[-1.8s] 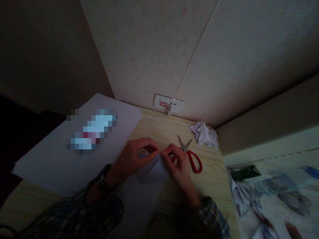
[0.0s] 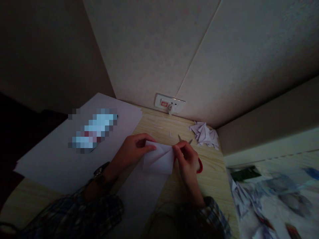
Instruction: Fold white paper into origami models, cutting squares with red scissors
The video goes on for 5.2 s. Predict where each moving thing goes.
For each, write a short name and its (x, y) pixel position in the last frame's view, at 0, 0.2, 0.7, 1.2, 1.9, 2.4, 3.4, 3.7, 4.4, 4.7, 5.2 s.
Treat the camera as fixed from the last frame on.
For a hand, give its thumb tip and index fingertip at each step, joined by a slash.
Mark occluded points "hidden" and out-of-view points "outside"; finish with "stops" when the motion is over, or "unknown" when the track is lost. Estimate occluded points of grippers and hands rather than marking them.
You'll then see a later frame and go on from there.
small folded white paper: (159, 158) (159, 158) (159, 158) (156, 167) (158, 162) (159, 163) (157, 171) (157, 172) (163, 161) (168, 156) (155, 155)
left hand: (157, 148)/(155, 145) (156, 147)/(155, 144) (157, 145)/(155, 145) (159, 150)/(160, 155) (158, 150)/(157, 154) (159, 151)/(159, 151) (161, 153)/(161, 157) (160, 152)/(161, 158) (151, 147)/(150, 150) (149, 137)/(147, 137) (155, 142)/(150, 146)
right hand: (174, 145)/(174, 153) (173, 144)/(174, 152) (173, 145)/(173, 152) (165, 149)/(167, 157) (170, 147)/(169, 153) (169, 147)/(169, 155) (165, 151)/(166, 159) (165, 151)/(165, 159) (177, 146)/(177, 153) (184, 143)/(184, 151) (173, 146)/(173, 155)

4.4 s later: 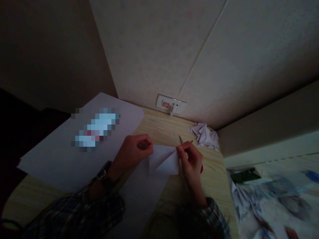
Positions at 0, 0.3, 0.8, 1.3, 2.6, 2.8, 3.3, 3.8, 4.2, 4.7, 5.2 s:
small folded white paper: (164, 161) (169, 156) (156, 155) (153, 154) (159, 149) (157, 146) (155, 150) (153, 149) (152, 149) (153, 152) (157, 160)
left hand: (153, 147)/(152, 150) (151, 137)/(149, 138) (157, 142)/(152, 146) (159, 150)/(155, 141) (157, 145)/(156, 143) (155, 140)/(154, 137) (157, 143)/(154, 143) (155, 141)/(153, 141) (155, 142)/(153, 142) (156, 143)/(154, 145) (161, 151)/(159, 151)
right hand: (178, 147)/(178, 154) (186, 144)/(185, 152) (174, 146)/(174, 155) (172, 147)/(172, 157) (171, 146)/(169, 152) (164, 149)/(168, 157) (161, 151)/(165, 156) (163, 148)/(166, 155) stops

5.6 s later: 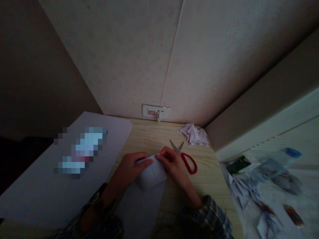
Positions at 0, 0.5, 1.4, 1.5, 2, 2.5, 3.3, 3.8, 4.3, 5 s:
small folded white paper: (151, 173) (150, 172) (144, 161) (145, 160) (159, 163) (146, 156) (148, 159) (147, 160) stops
left hand: (154, 159)/(152, 166) (151, 156)/(150, 160) (141, 149)/(139, 154) (140, 148)/(139, 153) (148, 154)/(151, 149) (147, 155)/(144, 149) (150, 157)/(147, 158) stops
right hand: (155, 155)/(160, 161) (157, 155)/(158, 162) (157, 154)/(163, 166) (158, 153)/(164, 166) (165, 156)/(161, 157) (164, 151)/(161, 144) (160, 154)/(163, 158) stops

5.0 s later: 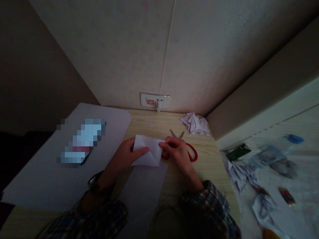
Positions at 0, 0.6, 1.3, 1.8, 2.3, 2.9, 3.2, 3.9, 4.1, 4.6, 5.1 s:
small folded white paper: (148, 151) (146, 150) (145, 150) (145, 149) (143, 147) (140, 145) (139, 144) (145, 149) (146, 152) stops
left hand: (150, 148)/(147, 146) (150, 149)/(146, 146) (149, 149)/(145, 146) (148, 147)/(144, 144) (147, 145)/(143, 142) (145, 142)/(140, 140) (144, 142)/(139, 139) (149, 148)/(145, 144) (150, 150)/(146, 147) stops
right hand: (158, 143)/(162, 149) (156, 144)/(159, 147) (155, 144)/(161, 147) (153, 146)/(160, 150) (151, 149)/(156, 152) (150, 150)/(156, 154) (150, 149)/(156, 154) (154, 145)/(161, 149) (156, 144)/(161, 148) stops

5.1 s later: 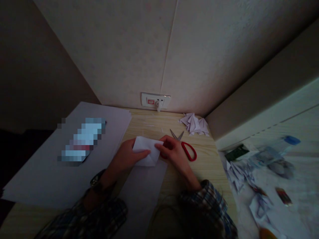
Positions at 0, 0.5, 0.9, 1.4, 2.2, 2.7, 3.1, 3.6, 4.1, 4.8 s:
small folded white paper: (147, 151) (146, 149) (146, 148) (148, 143) (148, 141) (151, 140) (148, 137) (133, 128) stops
red-handled scissors: (178, 143) (178, 143) (178, 143) (178, 143) (178, 143) (178, 143) (178, 143) (176, 144) (175, 143) (171, 143)
left hand: (150, 150)/(147, 148) (149, 148)/(146, 145) (149, 146)/(145, 143) (150, 145)/(145, 140) (148, 141)/(143, 137) (149, 146)/(144, 145) (146, 143)/(142, 141) (138, 136)/(133, 135) (139, 137)/(134, 141) (139, 137)/(136, 138)
right hand: (154, 144)/(159, 146) (157, 142)/(160, 147) (154, 144)/(162, 150) (159, 141)/(164, 144) (156, 146)/(157, 140) (158, 143)/(159, 136) (156, 145)/(156, 141) (175, 150)/(181, 149) (176, 152)/(178, 147) (173, 149)/(174, 141)

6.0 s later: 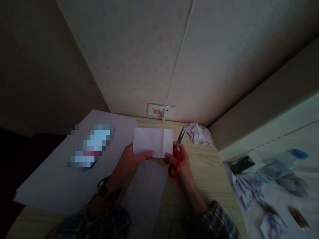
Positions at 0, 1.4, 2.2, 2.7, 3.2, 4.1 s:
small folded white paper: (153, 143) (138, 130) (138, 127) (145, 104) (138, 101) (134, 103)
red-handled scissors: (177, 151) (168, 157) (173, 158) (179, 144) (168, 136) (166, 136)
left hand: (152, 151)/(148, 152) (140, 141)/(136, 140) (140, 138)/(135, 137) (148, 121)/(141, 120) (141, 117)/(136, 116) (141, 120)/(133, 120)
right hand: (165, 154)/(172, 146) (168, 163)/(163, 150) (174, 165)/(165, 155) (176, 152)/(163, 140) (166, 142)/(154, 133) (164, 141)/(153, 133)

